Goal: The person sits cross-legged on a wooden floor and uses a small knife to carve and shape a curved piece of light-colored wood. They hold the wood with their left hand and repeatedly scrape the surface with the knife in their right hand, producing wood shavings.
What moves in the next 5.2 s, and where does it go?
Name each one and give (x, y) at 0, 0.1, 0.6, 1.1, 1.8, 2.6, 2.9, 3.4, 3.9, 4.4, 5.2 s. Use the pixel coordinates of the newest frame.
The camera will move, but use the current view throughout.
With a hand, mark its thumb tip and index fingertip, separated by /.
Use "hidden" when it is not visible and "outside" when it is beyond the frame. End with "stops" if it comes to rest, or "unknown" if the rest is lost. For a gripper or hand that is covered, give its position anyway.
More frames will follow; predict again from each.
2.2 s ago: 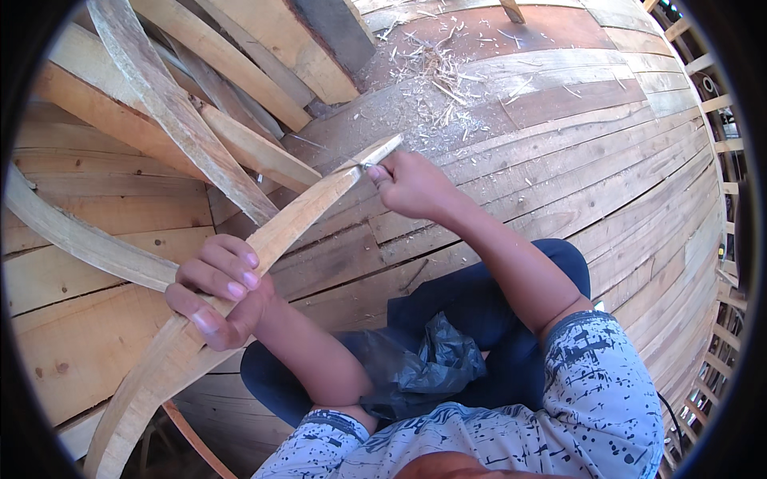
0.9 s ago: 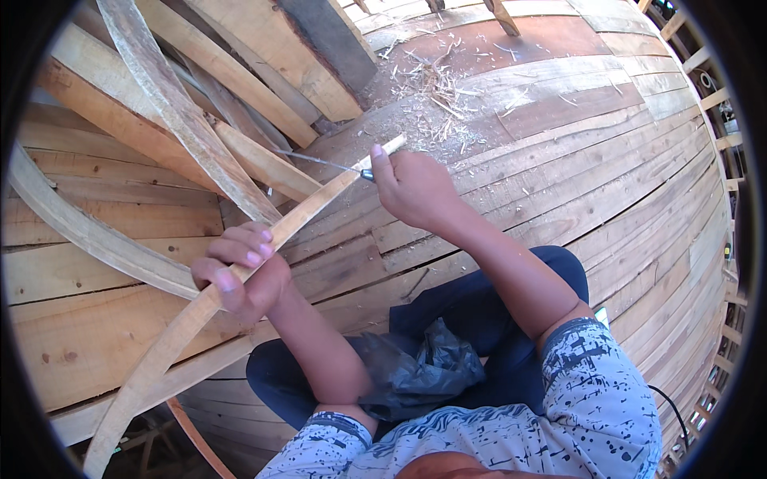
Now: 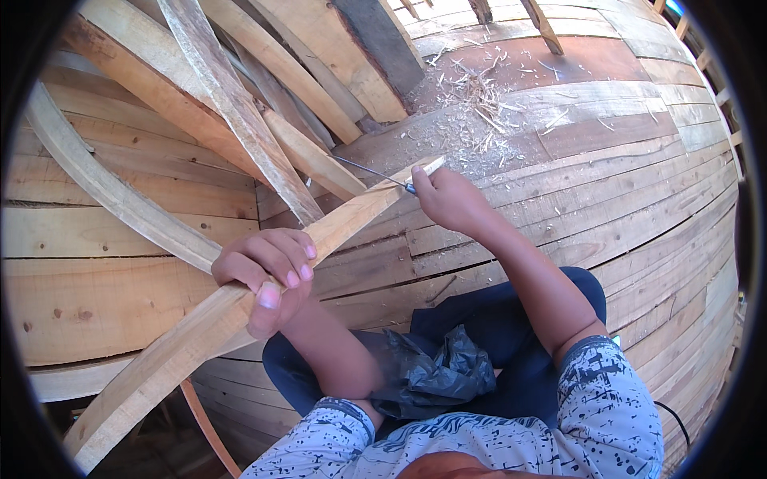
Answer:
curved light-colored wood piece: (234, 302) (226, 316) (225, 291) (251, 274) (250, 261) (283, 257) (284, 257) (278, 258) (276, 259) (278, 265) (276, 255)
small thin-bladed knife: (401, 184) (402, 188) (392, 207) (395, 202) (382, 199) (383, 184) (375, 192) (383, 187) (387, 185) (399, 177) (411, 168)
left hand: (274, 291)/(267, 288) (262, 308)/(257, 301) (222, 300)/(199, 254) (220, 265)/(204, 269) (217, 250)/(210, 264) (256, 235)/(225, 252) (255, 236)/(226, 254) (242, 238)/(222, 253) (241, 242)/(223, 253) (244, 247)/(224, 257) (239, 242)/(222, 251)
right hand: (418, 168)/(432, 199) (412, 171)/(430, 203) (395, 196)/(417, 230) (401, 195)/(421, 221) (396, 202)/(414, 219) (397, 185)/(415, 204) (393, 188)/(412, 206) (400, 187)/(413, 203) (401, 187)/(415, 202) (405, 177)/(420, 197) (412, 179)/(423, 195)

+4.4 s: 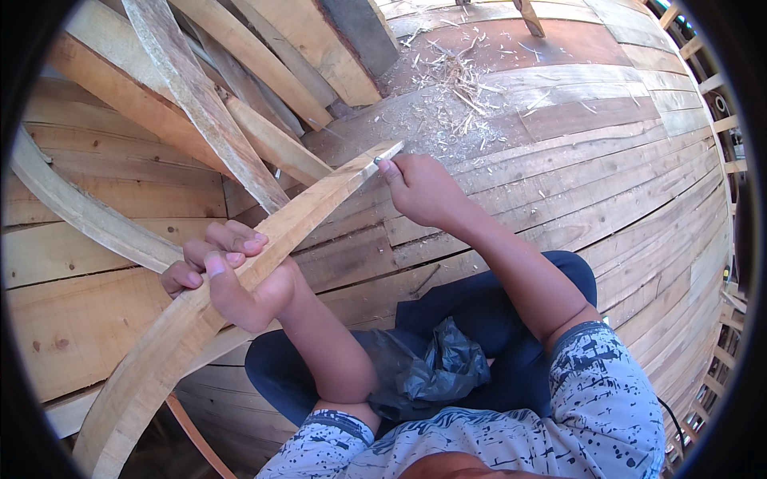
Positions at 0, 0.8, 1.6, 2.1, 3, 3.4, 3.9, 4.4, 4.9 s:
curved light-colored wood piece: (249, 271) (246, 257) (252, 266) (259, 266) (245, 261) (240, 259) (235, 258) stops
small thin-bladed knife: (376, 160) (389, 150) (372, 162) (373, 162) (378, 152) (380, 152) (393, 148) (389, 149) (375, 156)
left hand: (208, 254)/(188, 266) (203, 247)/(185, 258) (210, 250)/(192, 260) (217, 250)/(194, 262) (202, 246)/(189, 258) (193, 251)/(184, 262) stops

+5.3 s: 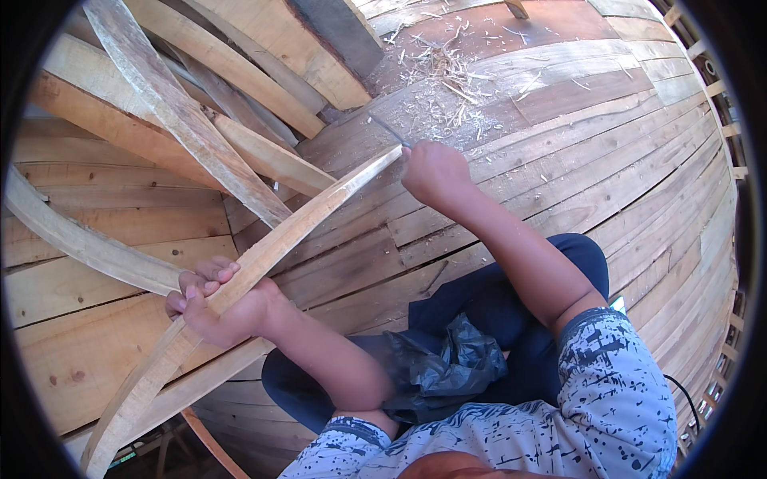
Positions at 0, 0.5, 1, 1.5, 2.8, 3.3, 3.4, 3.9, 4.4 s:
curved light-colored wood piece: (235, 287) (233, 276) (226, 262) (257, 277) (238, 272) (239, 271) (239, 269) (236, 273) (240, 279)
small thin-bladed knife: (400, 141) (366, 166) (368, 158) (373, 155) (355, 167) (371, 158) (389, 149) (385, 153) (381, 156)
left hand: (182, 288)/(180, 293) (184, 274)/(192, 290) (184, 286)/(184, 251) (205, 303)/(237, 273) (155, 289)/(189, 266) (159, 292)/(193, 269) stops
right hand: (405, 156)/(420, 168) (374, 175)/(390, 192) (383, 159)/(396, 176) (396, 152)/(409, 170) (375, 165)/(390, 182) (388, 158)/(402, 176) (394, 157)/(408, 178) (384, 163)/(401, 181) (395, 161)/(410, 177)

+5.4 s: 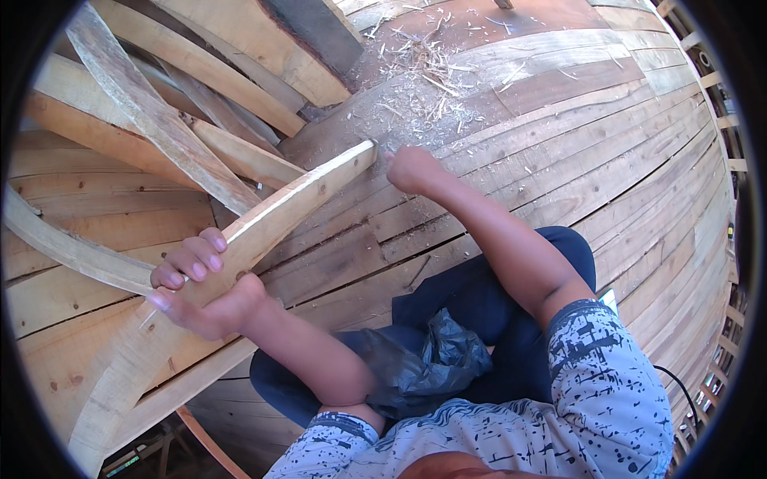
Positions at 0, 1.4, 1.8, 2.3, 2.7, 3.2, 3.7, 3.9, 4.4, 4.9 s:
curved light-colored wood piece: (216, 283) (215, 277) (236, 271) (213, 269) (220, 290) (226, 287) (229, 270) (233, 267) (227, 261) (226, 260)
small thin-bladed knife: (380, 147) (380, 148) (345, 157) (363, 158) (334, 186) (358, 167) (336, 159) (367, 149) (361, 149) (360, 147)
left hand: (149, 298)/(178, 283) (143, 299)/(173, 278) (167, 335)/(194, 302) (162, 284)/(155, 265) (175, 283)/(175, 290) (176, 276)/(176, 284) (188, 261)/(189, 271) (189, 253)/(188, 263) (179, 249)/(186, 262) (180, 251)/(191, 265)
right hand: (381, 153)/(396, 168) (379, 153)/(395, 170) (356, 163)/(375, 181) (368, 163)/(389, 180) (354, 181)/(377, 197) (366, 165)/(384, 183) (346, 167)/(370, 189) (368, 155)/(389, 172) (362, 157)/(385, 178) (359, 155)/(380, 173)

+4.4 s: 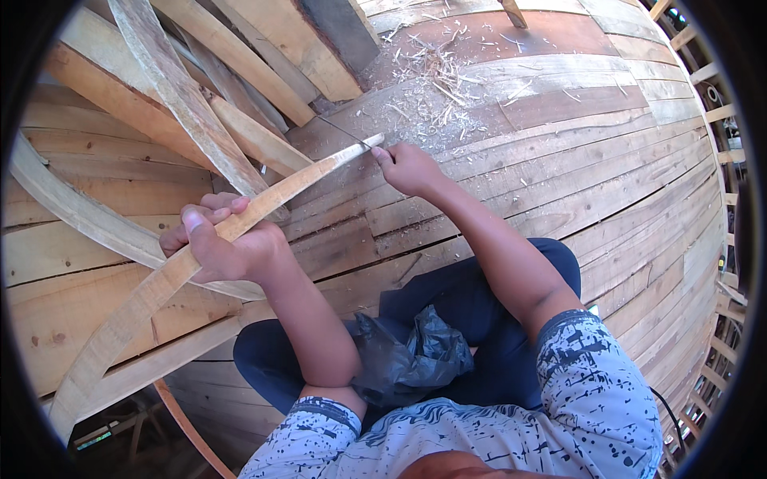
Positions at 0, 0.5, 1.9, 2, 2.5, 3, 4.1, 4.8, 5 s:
curved light-colored wood piece: (230, 229) (230, 227) (224, 223) (224, 226) (223, 224) (219, 230) (226, 240) (226, 240) (224, 247)
small thin-bladed knife: (366, 145) (364, 144) (356, 143) (341, 151) (347, 146) (351, 148) (377, 145) (361, 150) (344, 162)
left hand: (187, 210)/(190, 225) (188, 212)/(195, 228) (175, 212)/(205, 221) (177, 211)/(212, 217) (177, 210)/(209, 215) (174, 219)/(184, 224) (187, 235)/(188, 237) (193, 230)/(190, 237) (193, 230)/(192, 241)

